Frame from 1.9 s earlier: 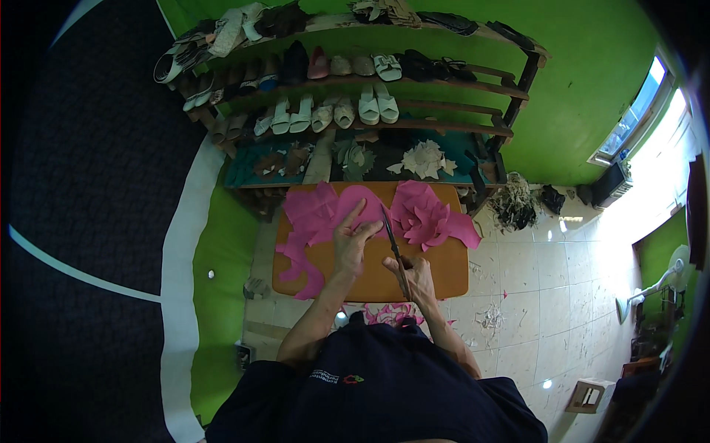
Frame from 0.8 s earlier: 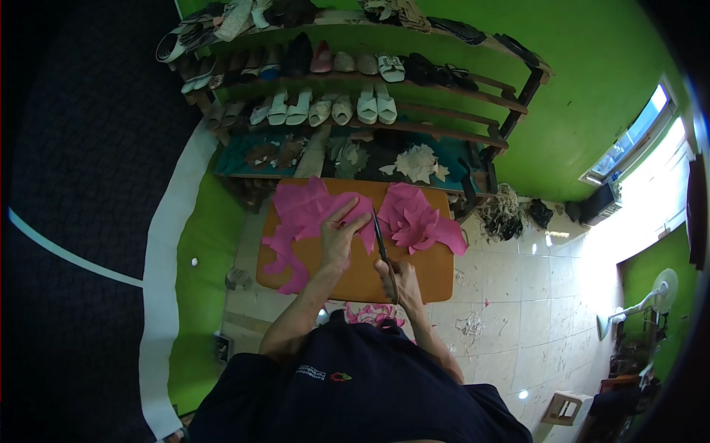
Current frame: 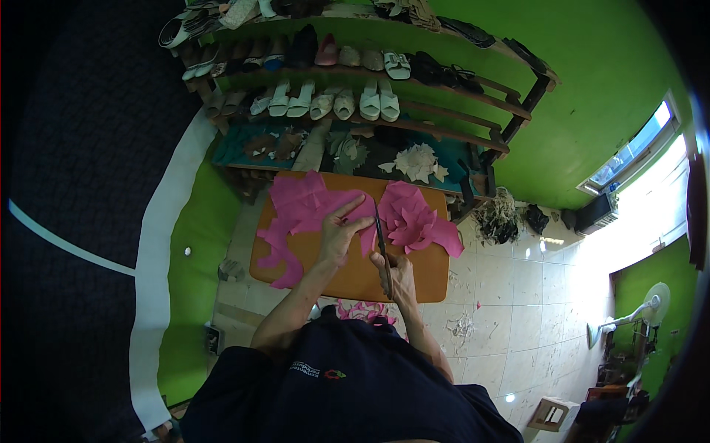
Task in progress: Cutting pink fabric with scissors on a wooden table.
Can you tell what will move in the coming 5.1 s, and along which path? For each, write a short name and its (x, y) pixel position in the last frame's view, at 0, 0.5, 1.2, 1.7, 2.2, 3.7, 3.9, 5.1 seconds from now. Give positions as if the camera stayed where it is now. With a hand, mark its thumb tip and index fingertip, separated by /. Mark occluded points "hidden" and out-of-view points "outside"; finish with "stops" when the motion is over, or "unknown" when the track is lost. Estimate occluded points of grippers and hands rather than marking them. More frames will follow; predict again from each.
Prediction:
curved pink fabric piece: (359, 212) (362, 216) (356, 218) (360, 219) (357, 219) (358, 227) (353, 226) (355, 232)
left hand: (370, 221)/(364, 199) (373, 221)/(367, 200) (366, 218)/(360, 195) (372, 220)/(364, 197) (366, 221)/(362, 196) (366, 231)/(365, 211) (362, 230)/(362, 210) (363, 242)/(364, 217)

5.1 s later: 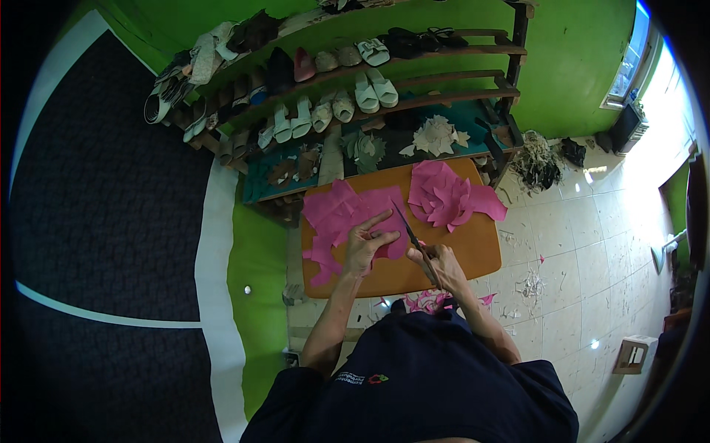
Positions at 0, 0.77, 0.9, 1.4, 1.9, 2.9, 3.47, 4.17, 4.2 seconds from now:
large metal scissors: (416, 244) (420, 258) (419, 259) (422, 254) (417, 255) (414, 244) stops
curved pink fabric piece: (386, 230) (386, 247) (379, 251) (361, 245) (374, 210) (381, 207) (380, 207) (377, 198) (376, 198)
left hand: (396, 237)/(391, 213) (395, 249)/(393, 227) (384, 246)/(380, 226) (349, 235)/(340, 231) (366, 224)/(362, 211) (393, 217)/(381, 196) (391, 215)/(378, 196) stops
right hand: (408, 252)/(430, 270) (411, 265)/(431, 278) (411, 267)/(431, 283) (412, 264)/(434, 280) (406, 266)/(426, 280) (401, 250)/(415, 259) (404, 247)/(418, 264) (402, 250)/(424, 268) (403, 250)/(424, 268)

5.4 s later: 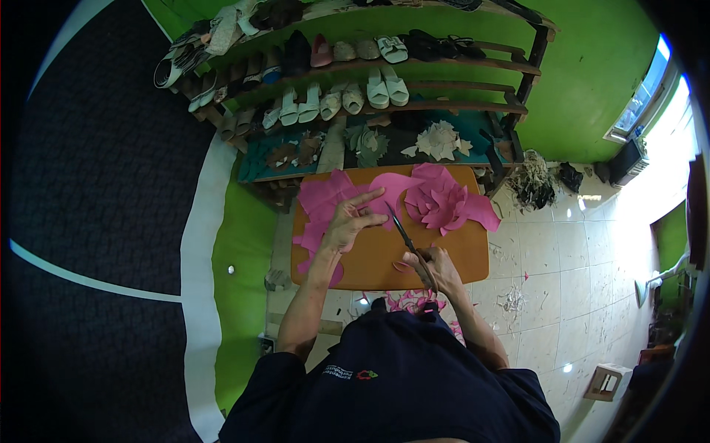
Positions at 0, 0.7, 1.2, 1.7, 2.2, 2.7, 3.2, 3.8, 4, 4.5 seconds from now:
curved pink fabric piece: (389, 192) (392, 198) (402, 214) (402, 213) (402, 213) (398, 210) (395, 207) (394, 213) (396, 217) (398, 220)
left hand: (381, 221)/(381, 193) (382, 218)/(383, 193) (386, 227)/(395, 202) stops

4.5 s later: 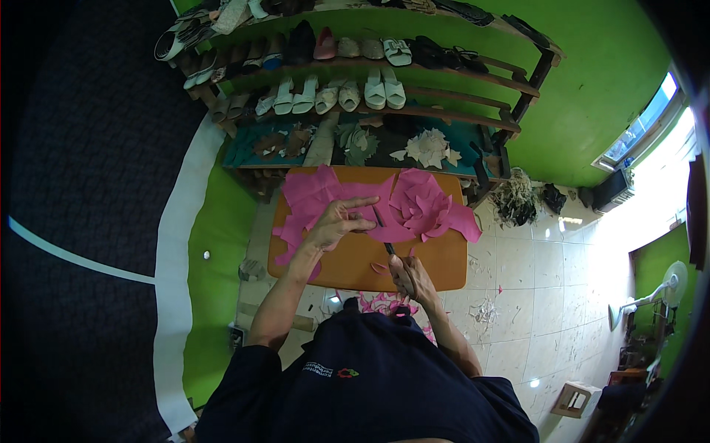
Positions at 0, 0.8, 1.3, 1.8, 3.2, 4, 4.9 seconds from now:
curved pink fabric piece: (384, 221) (386, 224) (389, 222) (389, 219) (385, 231) (386, 235) (368, 248)
left hand: (372, 228)/(378, 202) (372, 228)/(377, 203) (374, 224)/(376, 200) (376, 222)/(373, 197) (380, 223)/(375, 207) (382, 229)/(378, 211) (368, 234)/(373, 216)
right hand: (389, 257)/(399, 276) (395, 253)/(399, 277) (393, 251)/(399, 275) (396, 248)/(399, 274) (386, 247)/(388, 265) (386, 245)/(394, 262) (386, 256)/(402, 276)

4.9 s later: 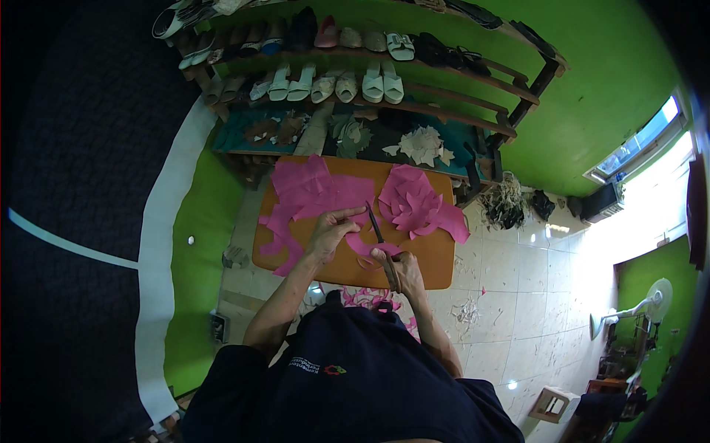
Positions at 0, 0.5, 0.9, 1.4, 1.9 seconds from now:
large metal scissors: (383, 246) (392, 272) (425, 302) (443, 314) (437, 302)
curved pink fabric piece: (357, 243) (359, 261) (399, 205) hidden hidden
left hand: (358, 228)/(364, 210) (364, 248)/(369, 220) (389, 209)/(379, 190) (389, 243)/(380, 225) (389, 317)/(390, 308)
right hand: (375, 252)/(390, 273) (386, 277)/(393, 296) (418, 303)/(418, 321) (438, 313)/(433, 331) (431, 303)/(433, 324)

